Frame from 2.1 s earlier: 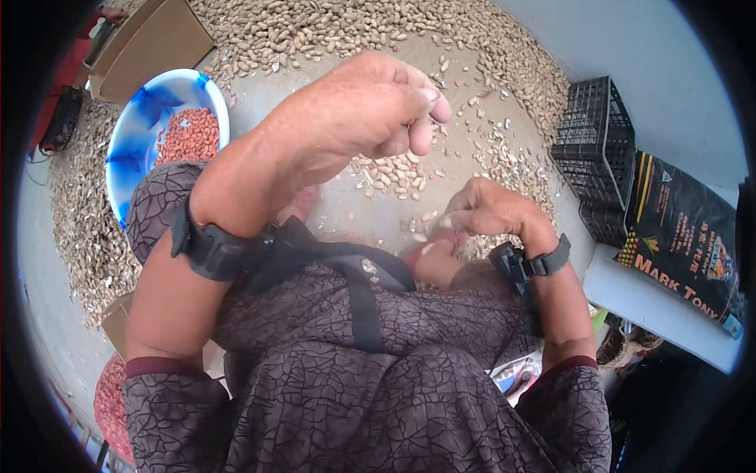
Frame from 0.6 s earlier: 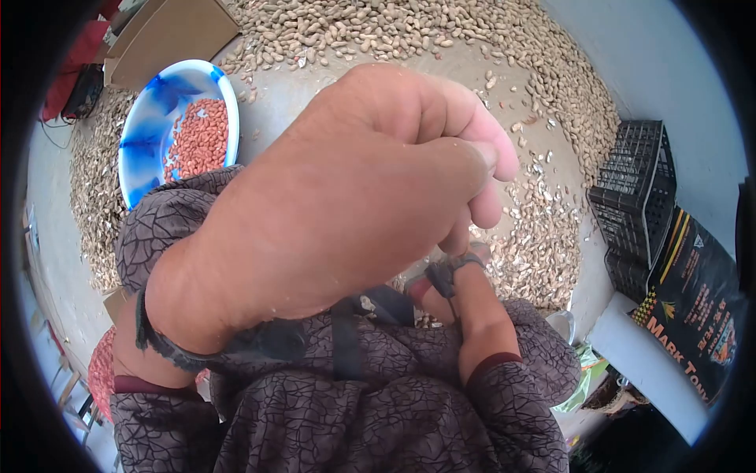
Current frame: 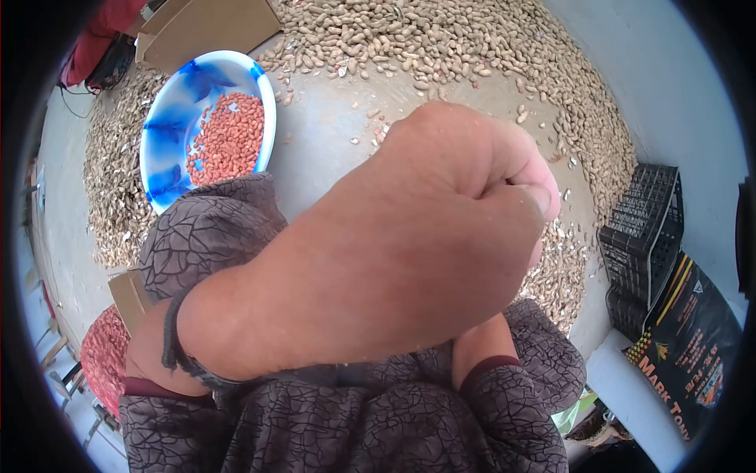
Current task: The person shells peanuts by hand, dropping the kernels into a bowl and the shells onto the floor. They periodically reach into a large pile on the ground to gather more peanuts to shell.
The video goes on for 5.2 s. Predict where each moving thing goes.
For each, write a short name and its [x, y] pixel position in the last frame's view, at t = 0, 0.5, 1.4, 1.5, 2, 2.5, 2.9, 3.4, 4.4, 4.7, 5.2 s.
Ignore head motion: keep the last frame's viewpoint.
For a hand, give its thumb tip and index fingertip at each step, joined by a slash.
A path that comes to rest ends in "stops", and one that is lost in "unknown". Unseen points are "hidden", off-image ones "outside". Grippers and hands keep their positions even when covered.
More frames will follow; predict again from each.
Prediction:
peanut pod: hidden hidden hidden hidden [597, 165] [614, 228] [629, 235] [628, 253] [618, 262] [633, 266] hidden
left hand: [528, 203]/[540, 215] [545, 194]/[549, 207] [560, 171]/[573, 185] [558, 161]/[571, 176] [592, 178]/[578, 186] [612, 225]/[610, 219] [628, 233]/[633, 224] [629, 262]/[633, 246] [609, 256]/[614, 266] [608, 248]/[615, 256] [609, 240]/[610, 254]
right hand: [424, 206]/[434, 192] [427, 209]/[431, 206] [478, 191]/[465, 178] [483, 190]/[469, 177] [621, 168]/[610, 172] [630, 232]/[611, 241] [647, 238]/[632, 245] [651, 247]/[629, 249] [643, 249]/[624, 268] [661, 256]/[636, 277] [671, 258]/[643, 275]

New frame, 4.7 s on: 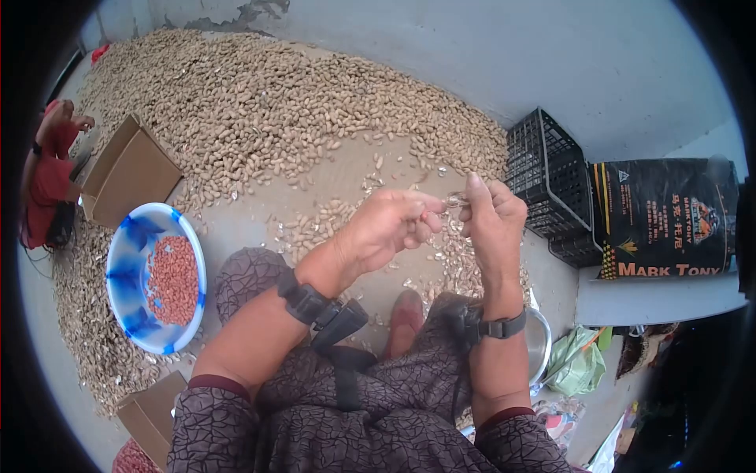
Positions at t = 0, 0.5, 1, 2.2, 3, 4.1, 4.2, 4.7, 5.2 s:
peanut pod: hidden hidden hidden [430, 191] [419, 189] [431, 190] [431, 188] [412, 167] [412, 179]
left hand: [420, 206]/[439, 208] [418, 201]/[437, 210] [434, 216]/[443, 217] [428, 192]/[444, 192] [419, 184]/[446, 188] [428, 199]/[452, 188] [428, 194]/[449, 195] [405, 157]/[430, 163] [409, 177]/[424, 178]
right hand: [471, 178]/[466, 207] [515, 172]/[509, 204] [444, 163]/[413, 198] [429, 196]/[413, 180] [423, 190]/[407, 182] [432, 186]/[411, 179] [427, 186]/[409, 179] [432, 171]/[420, 182] [420, 175]/[418, 189]

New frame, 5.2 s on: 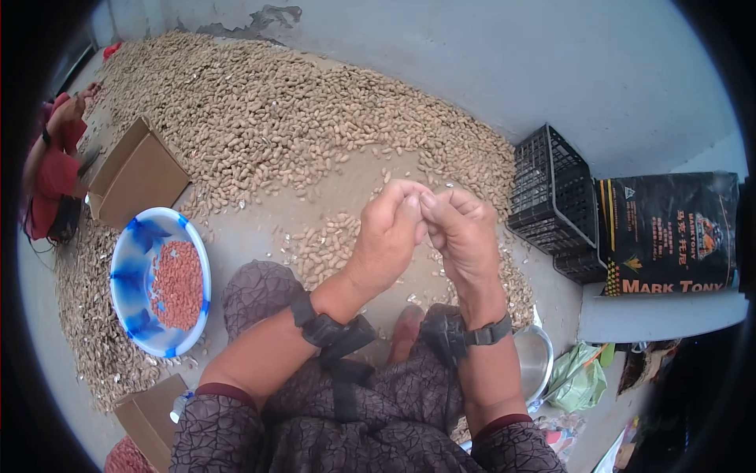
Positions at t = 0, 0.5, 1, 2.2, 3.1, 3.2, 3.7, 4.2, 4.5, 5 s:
peanut pod: [421, 200] [422, 208] [428, 223] hidden hidden hidden hidden hidden hidden hidden
peanut pod: hidden hidden hidden hidden [436, 202] [441, 210] [448, 218] [435, 194] [429, 190] [407, 192]
left hand: [417, 197]/[432, 198] [410, 183]/[432, 181] [411, 189]/[433, 207] [456, 239]/[463, 239] [438, 208]/[448, 204] [447, 213]/[458, 205] [453, 231]/[467, 217] [430, 197]/[453, 200] [422, 189]/[440, 180] [398, 188]/[424, 185]
right hand: [428, 196]/[426, 210] [438, 202]/[430, 202] [438, 211]/[435, 208] [469, 183]/[429, 214] [449, 205]/[434, 194] [444, 211]/[425, 198] [440, 215]/[425, 202] [442, 198]/[421, 192] [436, 192]/[427, 195] [418, 194]/[415, 205]

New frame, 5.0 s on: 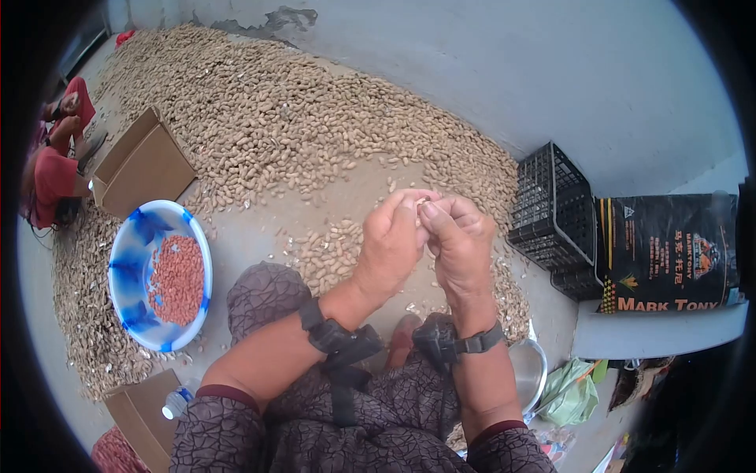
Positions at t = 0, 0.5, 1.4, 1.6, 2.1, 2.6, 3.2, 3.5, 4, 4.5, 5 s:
peanut pod: [421, 203] [431, 205] [440, 216] [440, 220] [440, 220] [437, 225] hidden hidden hidden hidden hidden
handful of red peanut kernels: hidden hidden hidden hidden hidden hidden hidden [347, 223] [306, 217] [313, 210] [322, 214]
left hand: [412, 199]/[436, 197] [422, 188]/[437, 208] [425, 192]/[436, 219] [429, 203]/[432, 229] [434, 218]/[435, 234] [430, 231]/[439, 236] [405, 232]/[417, 243] [365, 199]/[375, 213] [314, 180]/[335, 199] [315, 176]/[334, 196] [317, 177]/[340, 194]
right hand: [431, 205]/[427, 216] [431, 210]/[430, 216] [451, 223]/[451, 226] [447, 219]/[448, 222] [451, 224]/[452, 209] [446, 233]/[443, 223] [468, 238]/[468, 236] [481, 249]/[495, 243] [377, 274]/[376, 268] [373, 279]/[375, 276] [350, 286]/[350, 292]

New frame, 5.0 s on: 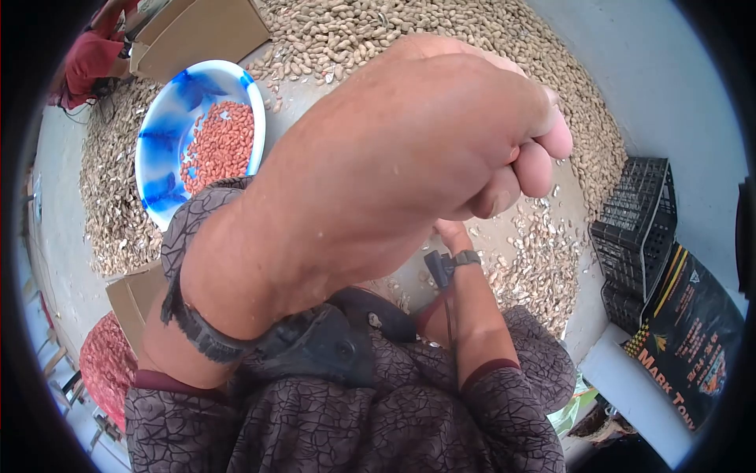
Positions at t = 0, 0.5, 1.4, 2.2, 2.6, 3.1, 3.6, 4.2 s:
peanut pod: hidden hidden hidden [578, 167] [593, 234] [602, 235] [614, 241] [629, 224]
left hand: [536, 87]/[558, 138] [556, 69]/[574, 129] [553, 98]/[552, 137] [574, 113]/[579, 140] [597, 238]/[588, 226] [601, 254]/[588, 246] [603, 252]/[600, 242] [621, 231]/[619, 216]
right hand: [425, 209]/[422, 216] [397, 201]/[398, 191] [400, 214]/[409, 212] [594, 174]/[585, 174] [602, 236]/[598, 238] [612, 243]/[609, 243] [628, 243]/[624, 248] [648, 233]/[645, 233]

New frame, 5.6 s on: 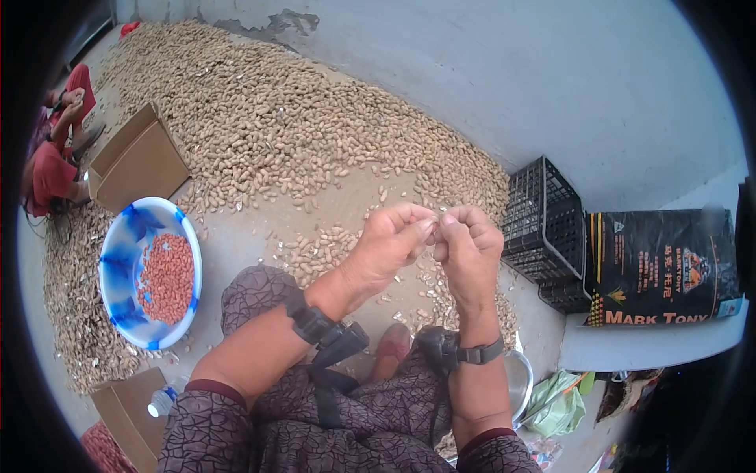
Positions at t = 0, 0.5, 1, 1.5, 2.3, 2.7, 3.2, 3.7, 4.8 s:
handful of unshelled peanuts: hidden hidden [449, 242] hidden hidden [466, 248] [465, 249] hidden hidden
peanut pod: [435, 226] [437, 229] [429, 227] [438, 226] [438, 225] [438, 224] [447, 234] [444, 241] [437, 231]
left hand: [429, 220]/[436, 221] [435, 229]/[442, 224] [423, 214]/[436, 228] [393, 209]/[421, 228] [427, 217]/[435, 225] [424, 211]/[434, 224] [432, 215]/[441, 231] [435, 224]/[440, 242] [429, 209]/[441, 242]
right hand: [447, 217]/[442, 221] [453, 224]/[443, 217] [436, 229]/[442, 228] [453, 218]/[449, 224] [451, 225]/[454, 224] [443, 236]/[447, 222] [441, 240]/[448, 234] [443, 245]/[454, 256] [454, 225]/[444, 227]

